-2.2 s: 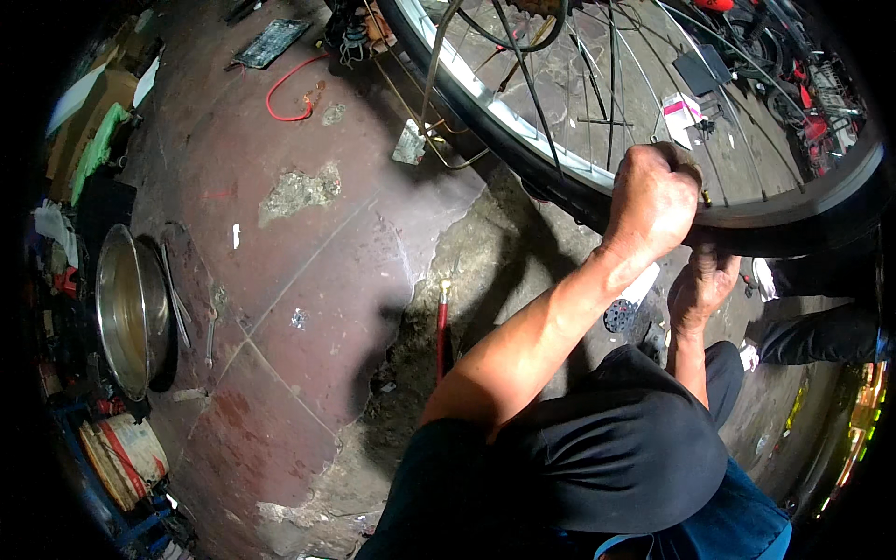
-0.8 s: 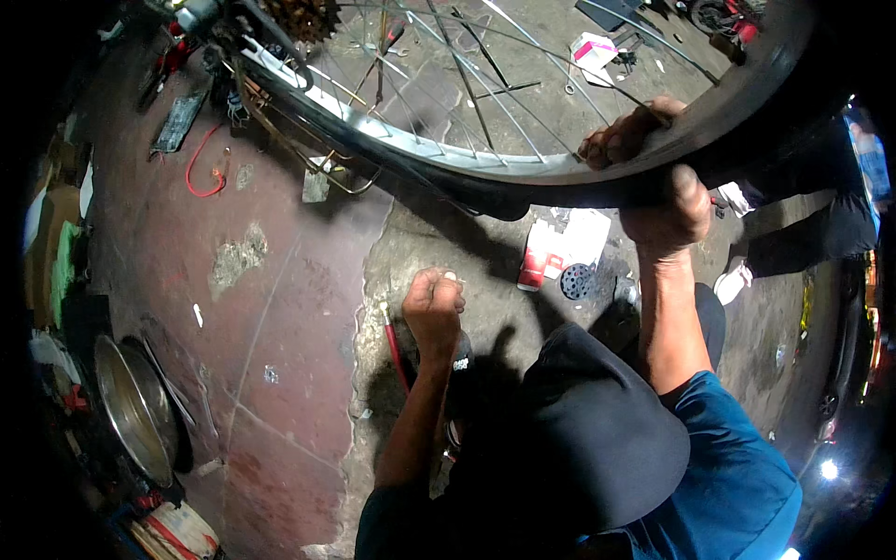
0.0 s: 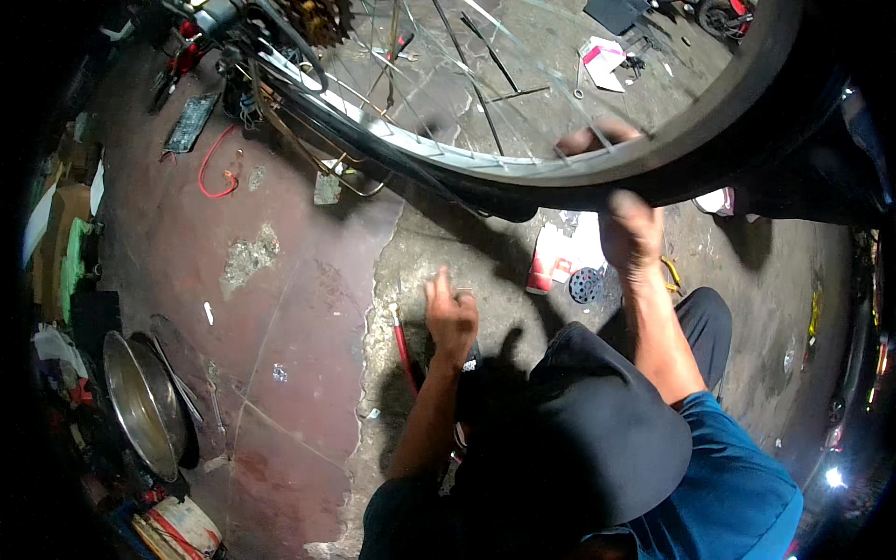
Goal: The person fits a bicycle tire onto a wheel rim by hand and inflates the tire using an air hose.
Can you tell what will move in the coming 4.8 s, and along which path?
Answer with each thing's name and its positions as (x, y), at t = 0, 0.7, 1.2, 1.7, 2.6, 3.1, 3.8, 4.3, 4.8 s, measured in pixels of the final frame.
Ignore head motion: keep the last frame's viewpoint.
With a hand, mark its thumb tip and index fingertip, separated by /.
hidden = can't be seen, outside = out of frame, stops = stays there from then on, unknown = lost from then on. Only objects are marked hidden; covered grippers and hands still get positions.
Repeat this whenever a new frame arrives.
bicycle rear wheel with black tire: (511, 84) (541, 68) (508, 69) (526, 84) (520, 83) (519, 82) (508, 77) outside outside
red air hose with brass nozzle: (400, 343) (400, 343) (400, 343) (399, 331) (411, 349) (419, 325) (389, 319) (407, 321) (416, 323)
left hand: (463, 289)/(453, 270) (549, 212)/(542, 155) (588, 280)/(573, 243) (408, 330)/(392, 314) (408, 327)/(410, 311) (411, 297)/(415, 273) (383, 289)/(387, 261) (415, 292)/(418, 267) (427, 288)/(430, 262)
right hand: (640, 196)/(621, 118) (666, 183)/(658, 106) (613, 180)/(631, 133) (647, 174)/(638, 111) (664, 167)/(665, 114) (617, 163)/(633, 124) (689, 163)/(696, 103) (697, 194)/(712, 109) (686, 161)/(708, 103)

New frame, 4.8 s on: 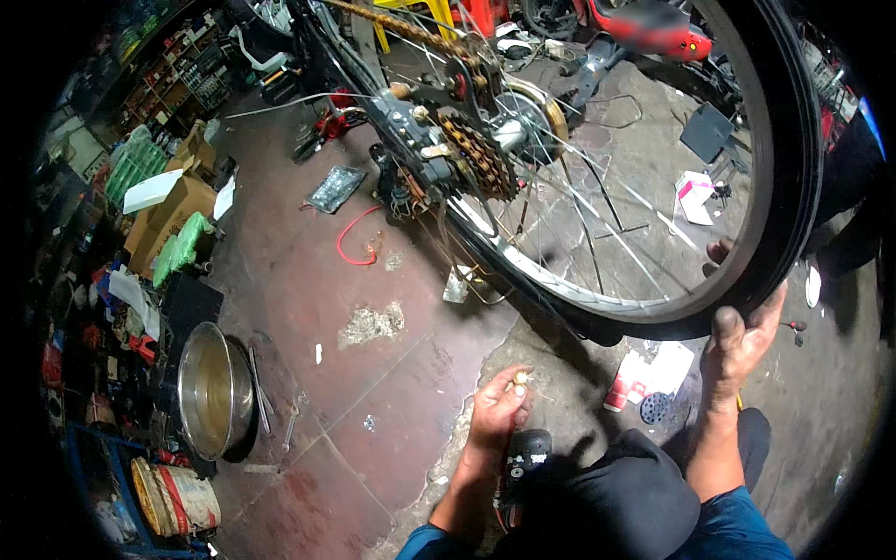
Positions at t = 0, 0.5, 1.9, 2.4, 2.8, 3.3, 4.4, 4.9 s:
bicycle rear wheel with black tire: (602, 154) (589, 148) (612, 191) (628, 187) (626, 208) (634, 199) (641, 197) (609, 199)
red air hose with brass nozzle: (514, 409) (521, 416) (582, 361) (595, 366) (581, 348) (583, 345) (591, 348) (597, 326)
left hand: (525, 387)/(531, 368) (543, 376)/(555, 352) (594, 347)/(599, 321) (600, 352)/(607, 328) (588, 318)/(595, 294) (600, 311)/(601, 281) (601, 306)/(598, 279) (612, 301)/(612, 282)
right hand: (717, 309)/(748, 255) (720, 307)/(741, 252) (704, 297)/(718, 262) (687, 313)/(704, 274) (689, 314)/(706, 275) (696, 324)/(707, 282) (721, 310)/(703, 268) (766, 327)/(718, 267)

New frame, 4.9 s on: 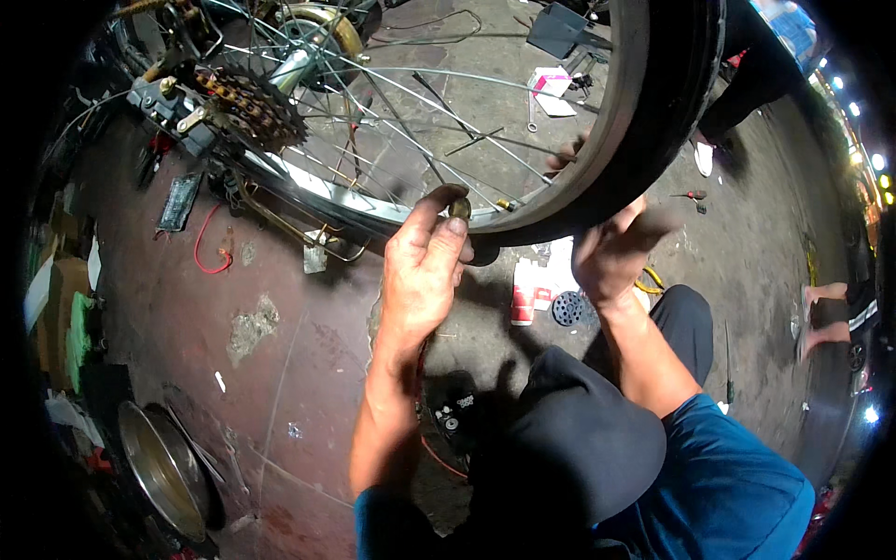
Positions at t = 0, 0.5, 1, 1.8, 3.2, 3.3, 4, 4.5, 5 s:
bicycle rear wheel with black tire: (427, 105) (373, 100) (428, 124) (399, 98) (393, 109) (398, 107) (398, 107) (402, 110) (403, 113)
red air hose with brass nozzle: (448, 259) (431, 336) (452, 313) (469, 286) (460, 226) (459, 218) stops
right hand: (674, 207)/(591, 150) (487, 255)/(508, 195) (481, 247)/(500, 199) (519, 264)/(522, 194) (543, 171)/(527, 175) (539, 170)/(526, 171) (534, 170)/(527, 174) (540, 173)/(529, 172) (545, 171)/(530, 170)

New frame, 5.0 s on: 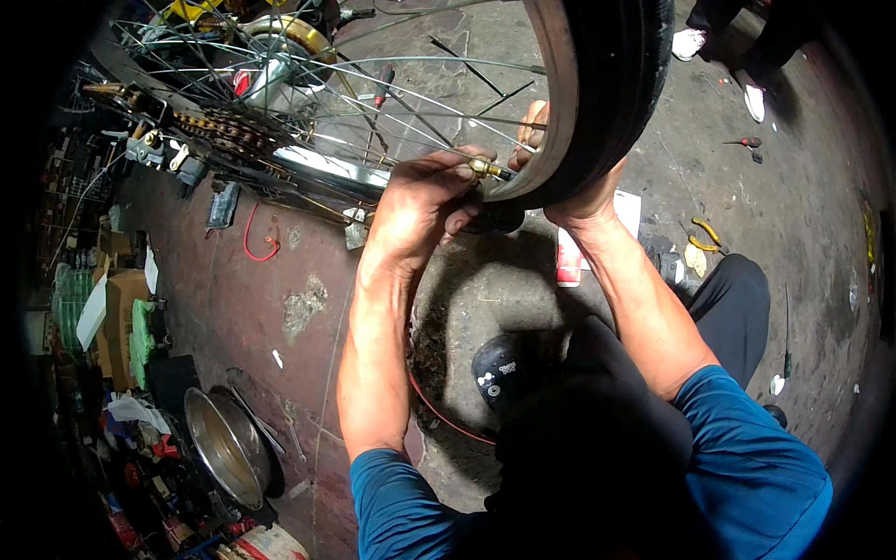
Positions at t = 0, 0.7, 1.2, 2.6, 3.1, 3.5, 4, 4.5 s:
bicycle rear wheel with black tire: (392, 87) (395, 93) (400, 94) (431, 105) (445, 110) (444, 98) (445, 91) (417, 97)
red air hose with brass nozzle: (473, 176) (478, 181) (483, 178) (409, 219) (395, 336) (406, 365) (397, 361) (392, 359)
left hand: (471, 170)/(488, 158) (478, 178)/(484, 158) (485, 177)/(488, 165) (434, 195)/(438, 181) (419, 303)/(422, 292) (424, 329)/(420, 318) stops
right hand: (552, 121)/(542, 121) (558, 121)/(545, 117) (563, 120)/(547, 114) (619, 157)/(592, 115) (578, 178)/(579, 128) (583, 183)/(590, 140) (595, 169)/(597, 128) (604, 130)/(605, 79)

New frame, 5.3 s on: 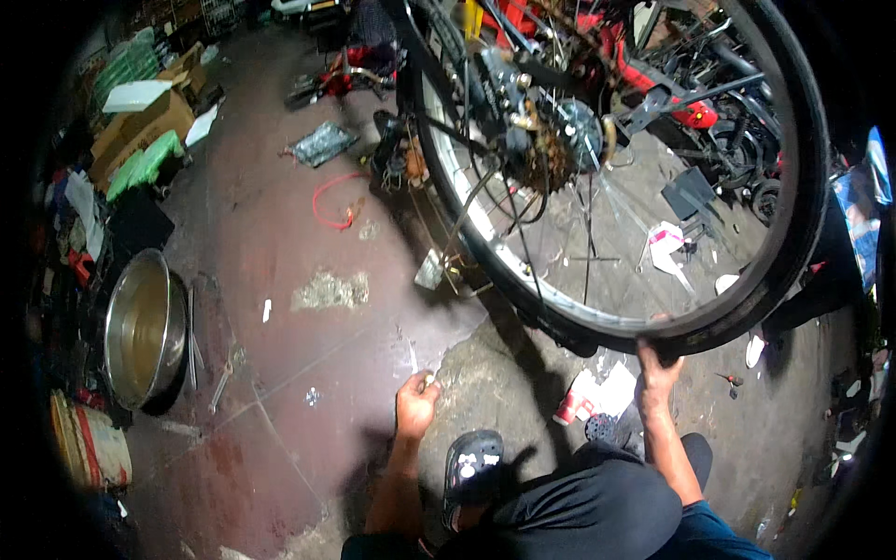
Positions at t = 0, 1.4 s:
bicycle rear wheel with black tire: (609, 161) (653, 163)
red air hose with brass nozzle: (427, 392) (674, 394)
left hand: (435, 383)/(430, 373) (478, 390)/(462, 365)
right hand: (648, 340)/(668, 316) (678, 366)/(681, 322)

